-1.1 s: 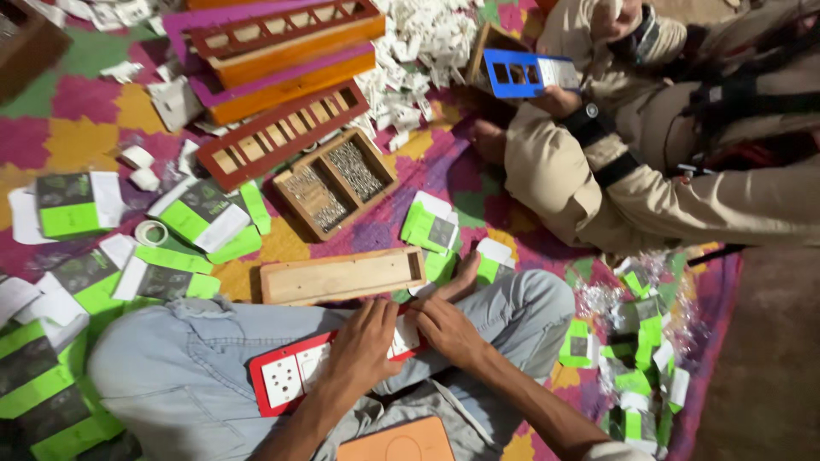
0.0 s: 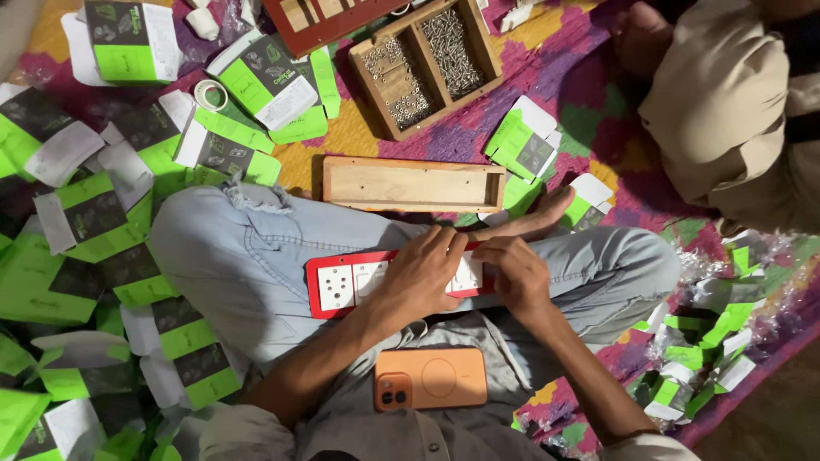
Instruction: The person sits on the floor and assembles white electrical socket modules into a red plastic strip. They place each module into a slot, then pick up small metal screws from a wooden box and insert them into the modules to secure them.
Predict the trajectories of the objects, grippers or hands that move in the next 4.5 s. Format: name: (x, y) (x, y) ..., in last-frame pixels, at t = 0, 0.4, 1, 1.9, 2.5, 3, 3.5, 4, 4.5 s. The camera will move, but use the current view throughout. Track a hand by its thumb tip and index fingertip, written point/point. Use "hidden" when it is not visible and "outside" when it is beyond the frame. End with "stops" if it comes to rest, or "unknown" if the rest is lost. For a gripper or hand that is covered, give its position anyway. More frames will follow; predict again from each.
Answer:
red plastic strip with white socket modules: (402, 277) (406, 282) (408, 280) (414, 282) (435, 254) (344, 205) (373, 210) (384, 217) (357, 196)
left hand: (457, 303)/(459, 240) (454, 302)/(460, 242) (451, 288)/(462, 243) (464, 297)/(471, 249) (470, 284)/(492, 254) (310, 159)/(355, 146) (344, 173)/(379, 159) (368, 173)/(405, 165) (342, 182)/(401, 174)
right hand: (500, 265)/(484, 251) (502, 294)/(503, 291) (487, 290)/(496, 288) (500, 279)/(526, 232) (557, 237)/(543, 215) (427, 111)/(423, 99) (414, 96)/(420, 92) (475, 41)/(472, 45) (492, 132)/(489, 134)

